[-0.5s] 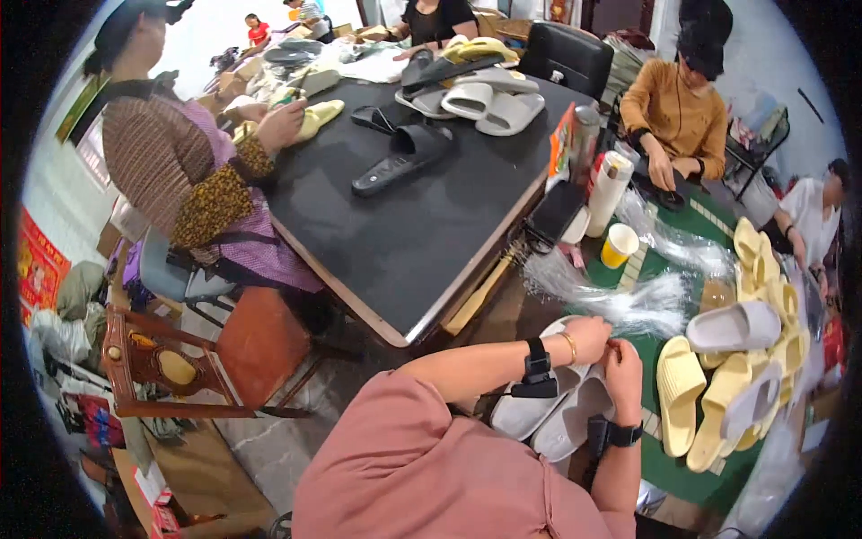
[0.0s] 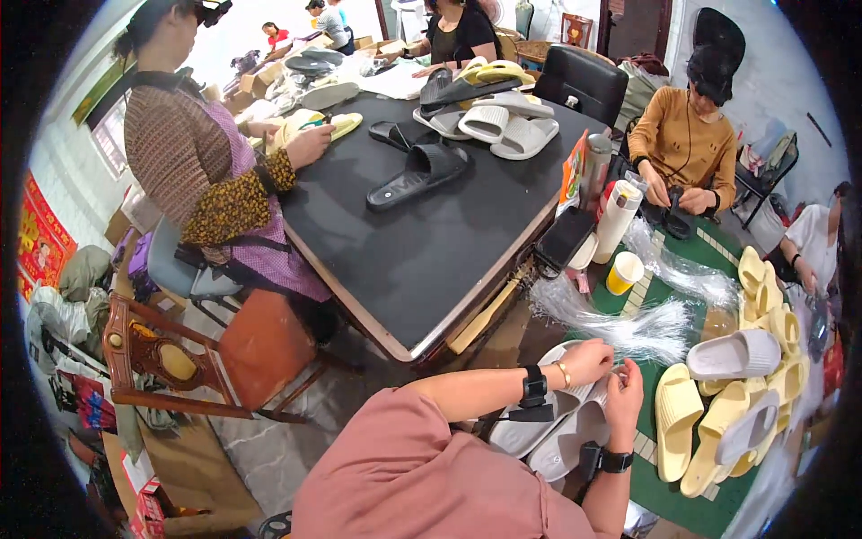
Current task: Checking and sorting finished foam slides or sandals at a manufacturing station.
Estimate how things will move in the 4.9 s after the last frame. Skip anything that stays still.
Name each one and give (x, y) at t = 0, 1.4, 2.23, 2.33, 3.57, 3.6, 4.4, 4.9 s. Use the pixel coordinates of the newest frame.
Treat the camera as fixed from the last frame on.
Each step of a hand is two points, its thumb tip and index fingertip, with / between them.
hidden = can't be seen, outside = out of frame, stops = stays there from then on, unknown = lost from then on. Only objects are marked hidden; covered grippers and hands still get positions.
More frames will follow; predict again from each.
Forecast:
left hand: (607, 362)/(605, 364) (609, 368)/(607, 363) (614, 363)/(608, 359) (615, 365)/(609, 361) (610, 375)/(606, 371) (609, 373)/(605, 370) (599, 376)/(598, 371) (590, 346)/(589, 340)
right hand: (617, 374)/(623, 364) (617, 377)/(618, 379) (624, 372)/(623, 376) (624, 374)/(624, 376) (616, 379)/(619, 382) (616, 379)/(618, 381) (610, 378)/(612, 377) (624, 380)/(625, 375)

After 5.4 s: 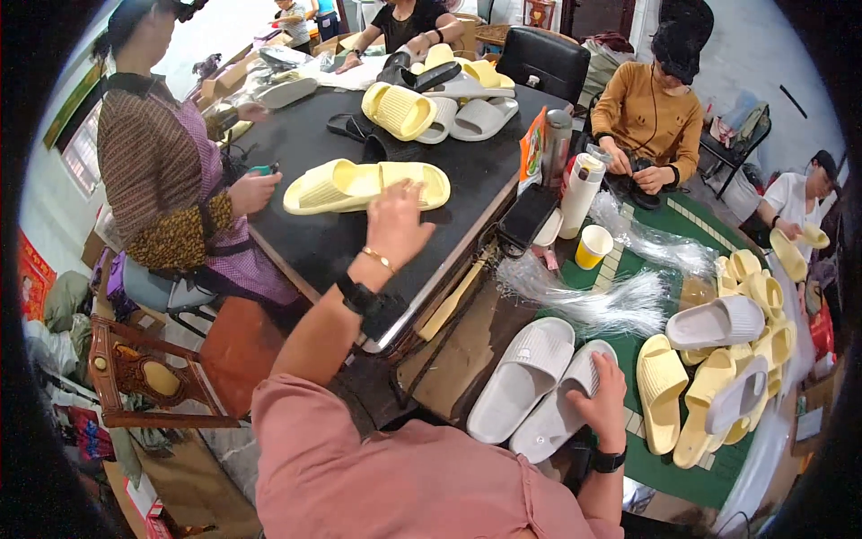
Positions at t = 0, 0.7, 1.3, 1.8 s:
pair of light grey foam slides: (544, 391) (774, 355) (769, 364) (769, 364)
nested pair of yellow foam slides: (366, 186) (367, 192) (547, 267) (574, 356)
left hand: (427, 223)/(421, 183) (384, 194)/(363, 193) (501, 344)/(506, 330) (514, 373)/(542, 346)
right hand: (572, 395)/(596, 357) (793, 361)/(814, 367) (637, 357)/(659, 331) (614, 369)/(616, 355)

